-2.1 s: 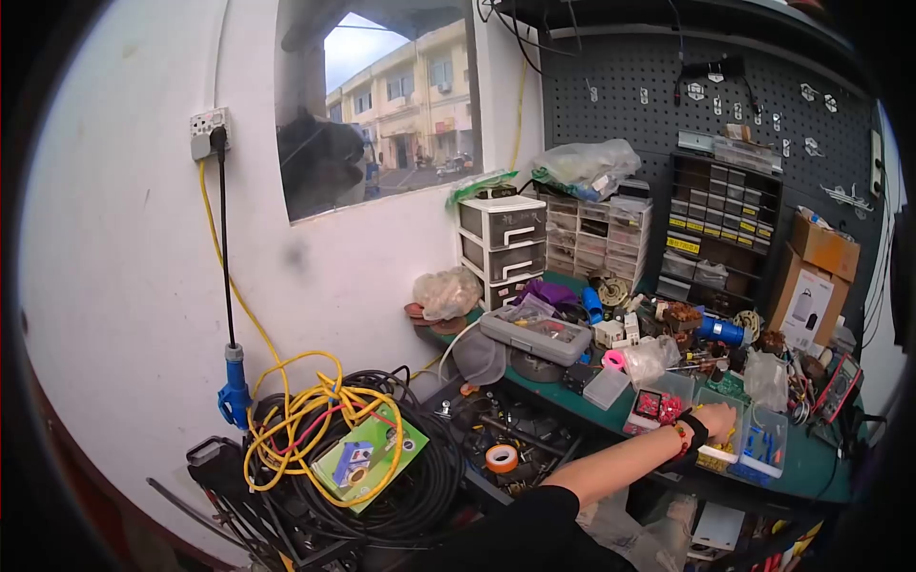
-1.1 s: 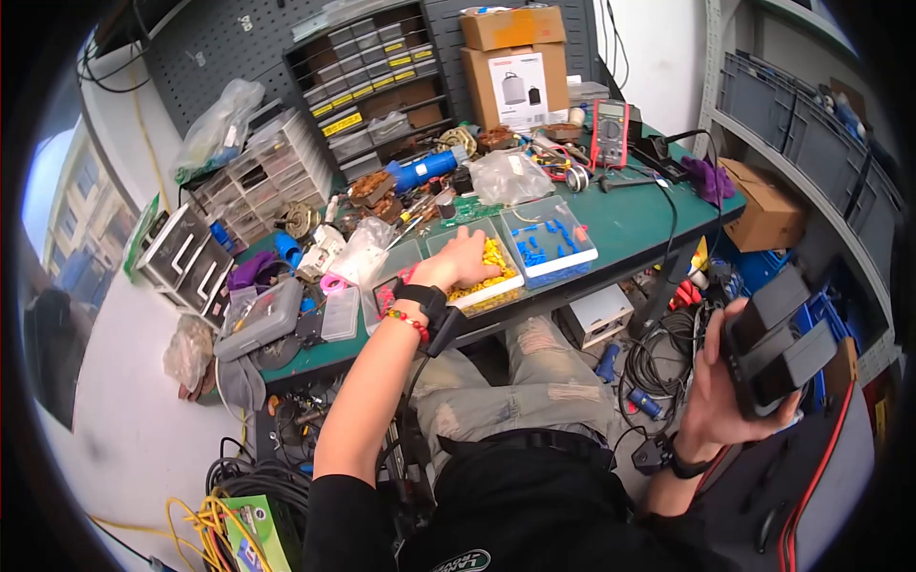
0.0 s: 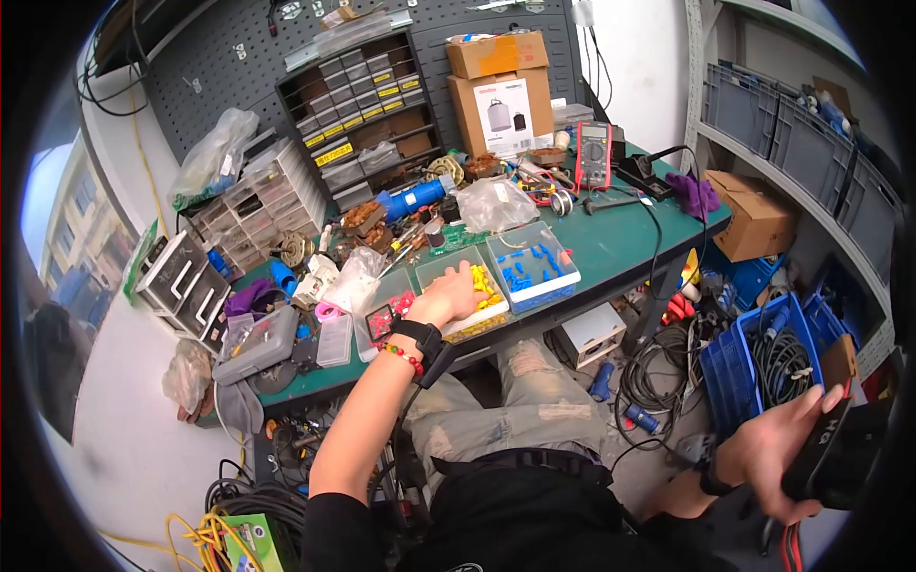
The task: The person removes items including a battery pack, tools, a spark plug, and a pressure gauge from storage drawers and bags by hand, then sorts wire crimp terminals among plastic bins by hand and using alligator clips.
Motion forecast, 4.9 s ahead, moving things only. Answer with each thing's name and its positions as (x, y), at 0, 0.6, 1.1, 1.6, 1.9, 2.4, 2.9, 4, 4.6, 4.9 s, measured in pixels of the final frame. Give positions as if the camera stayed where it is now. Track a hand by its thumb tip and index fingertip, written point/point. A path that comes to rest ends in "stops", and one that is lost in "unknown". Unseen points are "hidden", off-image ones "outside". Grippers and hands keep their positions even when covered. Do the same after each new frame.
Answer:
black battery charger with batteries: (842, 455) (833, 412) (686, 369) hidden hidden hidden hidden (673, 361) (670, 369) (671, 361)
left hand: (485, 298)/(462, 269) (485, 296)/(463, 273) (476, 296)/(471, 276) (465, 283)/(464, 273) (462, 288)/(457, 278) (460, 293)/(460, 278) (451, 284)/(452, 276) (453, 267)/(444, 258) (457, 260)/(449, 255) (457, 271)/(452, 267)
right hand: (808, 503)/(857, 419) (805, 480)/(840, 366) (728, 402)/(699, 330) (711, 384)/(789, 372) (721, 394)/(761, 347) (737, 385)/(705, 330) (695, 362)/(655, 318) (708, 377)/(682, 340) (705, 379)/(672, 335) (710, 372)/(675, 324)

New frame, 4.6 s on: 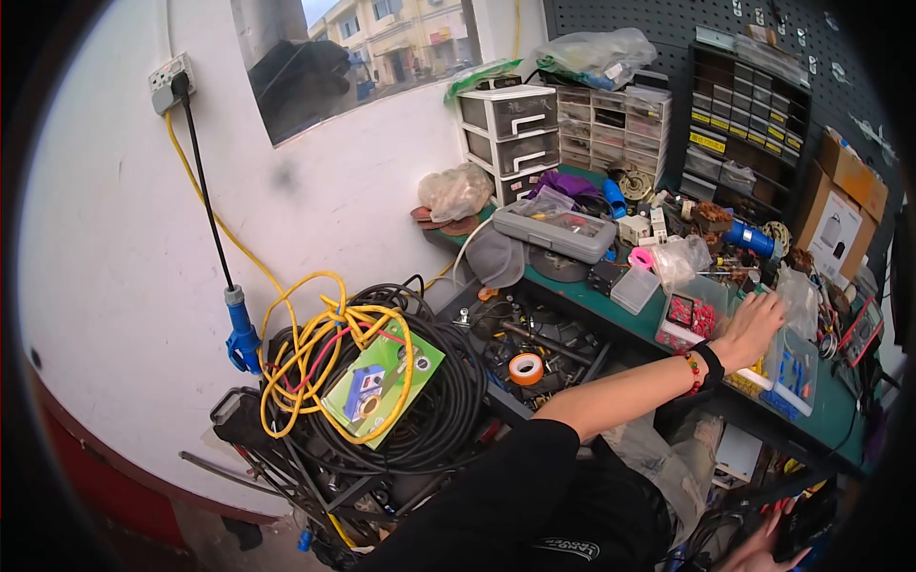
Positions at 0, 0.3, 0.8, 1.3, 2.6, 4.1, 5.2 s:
black battery charger with batteries: (807, 523) (807, 521) (805, 523) (798, 520) (800, 502) stops
clear zip bag with yellow clip leads: (547, 206) (547, 206) (547, 206) (554, 207) (661, 255) (681, 282) (684, 295)
left hand: (776, 325)/(774, 315) (767, 331)/(766, 324) (674, 249)/(675, 233) (538, 207)/(533, 206) (648, 283)/(635, 246) (655, 317)/(656, 286) (660, 314)/(657, 283)

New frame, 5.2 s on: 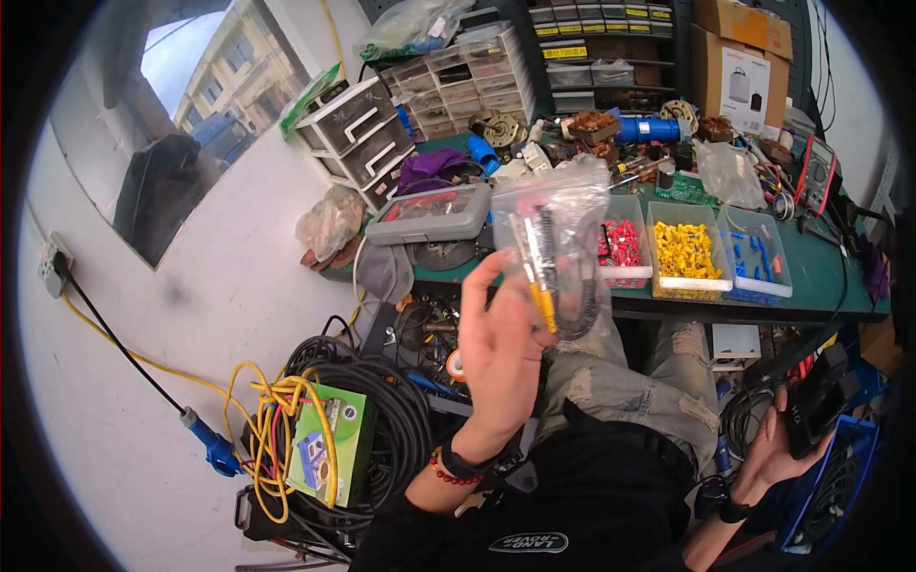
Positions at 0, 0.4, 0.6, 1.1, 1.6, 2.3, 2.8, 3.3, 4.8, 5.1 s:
black battery charger with batteries: (817, 403) (818, 403) (817, 403) (816, 401) (816, 400) (814, 400) (811, 399) (808, 397) (794, 389) (792, 385)
clear zip bag with yellow clip leads: (554, 250) (559, 251) (562, 252) (550, 262) (559, 273) (566, 274) (593, 280) (568, 297) (424, 198) (424, 198)
left hand: (512, 300)/(506, 256) (559, 310)/(513, 248) (563, 311)/(529, 255) (565, 318)/(549, 278) (576, 323)/(555, 280) (574, 333)/(567, 269) (610, 351)/(602, 282) (566, 324)/(571, 286) (476, 305)/(455, 281) (477, 327)/(467, 290)
right hand: (828, 426)/(822, 372) (827, 425)/(821, 371) (827, 425)/(821, 373) (826, 424)/(820, 373) (826, 424)/(820, 374) (824, 422)/(819, 372) (823, 421)/(817, 371) (820, 419)/(813, 374) (805, 408)/(794, 367) (803, 407)/(791, 367)

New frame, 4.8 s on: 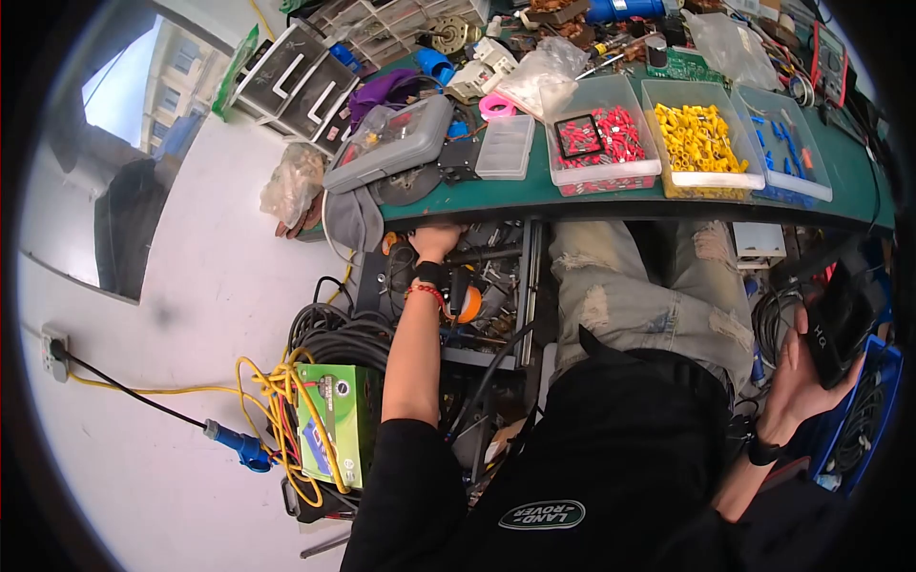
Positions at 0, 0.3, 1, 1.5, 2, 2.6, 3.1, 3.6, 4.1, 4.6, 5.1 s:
black battery charger with batteries: (842, 323) (839, 318) (835, 321) (825, 315) (822, 316) (777, 322) (762, 359) (761, 351) (746, 351) (731, 368) (753, 362)
dusty black battery pack: hidden hidden (478, 238) (447, 258) (403, 229) (559, 266) (736, 336) (746, 338) (748, 352) (742, 297) (767, 331)
left hand: (465, 230)/(437, 209) (469, 256)/(450, 217) (479, 259)/(469, 222) (445, 302)/(452, 244) (344, 243)/(406, 202) (568, 333)/(547, 240) (735, 384)/(730, 305) (724, 412)/(761, 243) (718, 387)/(791, 296) (744, 357)/(754, 282) (766, 389)/(769, 300)
right hand: (853, 351)/(841, 294) (851, 350)/(837, 294) (848, 349)/(835, 292) (840, 342)/(827, 289) (834, 344)/(821, 290) (818, 355)/(780, 287) (795, 377)/(751, 298) (793, 365)/(751, 298) (773, 345)/(715, 321) (778, 367)/(714, 321) (780, 348)/(718, 322)

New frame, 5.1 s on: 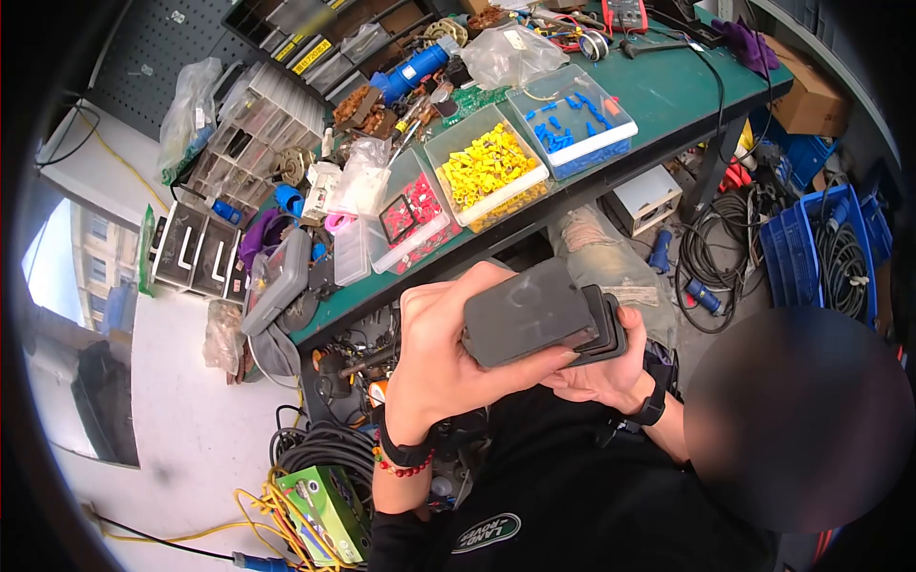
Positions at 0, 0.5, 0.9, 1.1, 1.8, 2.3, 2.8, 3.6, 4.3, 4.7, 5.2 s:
black battery charger with batteries: (601, 329) (591, 334) (605, 282) (619, 252) (636, 315) (576, 325) (588, 334) (576, 352) (560, 351) (557, 348) (561, 342)
dusty black battery pack: (530, 315) (541, 286) (615, 194) (655, 135) (618, 251) (574, 302) (598, 301) (625, 321) (609, 309) (603, 295) (605, 287)
left hand: (563, 361)/(521, 288) (569, 332)/(542, 270) (558, 341)/(483, 207) (555, 354)/(467, 233) (613, 334)/(572, 238) (549, 376)/(506, 309) (558, 369)/(530, 318) (488, 381)/(461, 340) (404, 395)/(386, 381) (402, 393)/(388, 383) (357, 385)/(338, 380)
right hand: (628, 300)/(540, 316) (623, 293)/(535, 318) (652, 255)/(549, 271) (684, 235)/(565, 228) (673, 283)/(592, 297) (597, 295)/(539, 312) (597, 300)/(556, 314) (565, 329)/(536, 340) (563, 326)/(520, 331) (570, 320)/(523, 330) (571, 315)/(523, 326)

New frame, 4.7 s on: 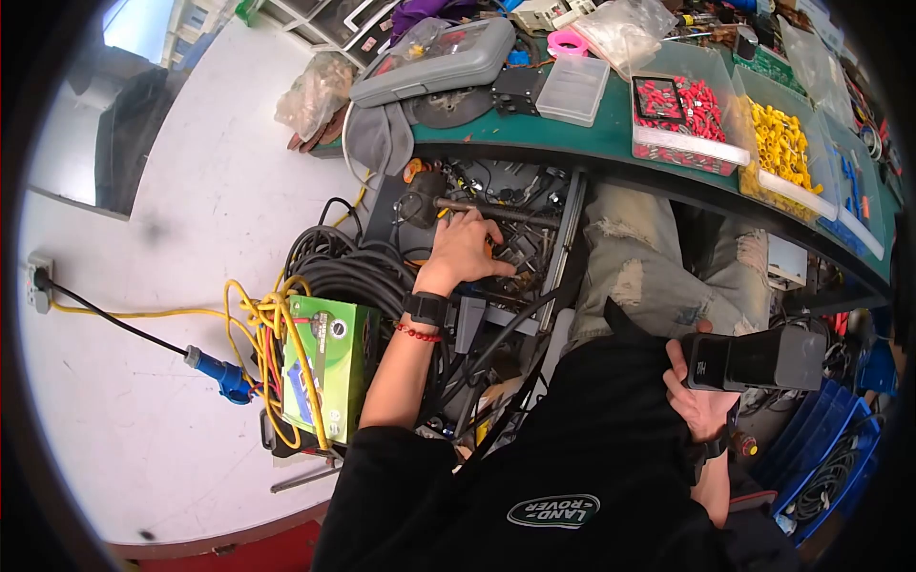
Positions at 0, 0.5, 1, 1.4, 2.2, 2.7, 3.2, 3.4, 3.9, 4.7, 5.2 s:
dusty black battery pack: (790, 357) (793, 351) (799, 326) (779, 391) (786, 392) (783, 396) (788, 388) (786, 388) (791, 374) (797, 359) (792, 383)
short looped black cable: hidden hidden hidden hidden hidden hidden hidden hidden (475, 244) (461, 206) (488, 229)
left hand: (504, 271)/(495, 248) (462, 232)/(443, 212) (441, 232)/(426, 205) (522, 228)/(523, 208) (514, 281)/(511, 265) (491, 260)/(483, 256) (484, 300)/(486, 271) (483, 273)/(475, 257) (481, 280)/(477, 259) (465, 204)/(483, 218) (497, 236)/(475, 209)
right hand: (745, 347)/(705, 319) (744, 341)/(706, 315) (746, 340)/(710, 311) (731, 353)/(708, 321) (727, 352)/(704, 322) (724, 351)/(701, 319) (723, 350)/(705, 325) (726, 349)/(701, 321) (726, 346)/(702, 318) (727, 341)/(704, 314) (723, 349)/(700, 317)

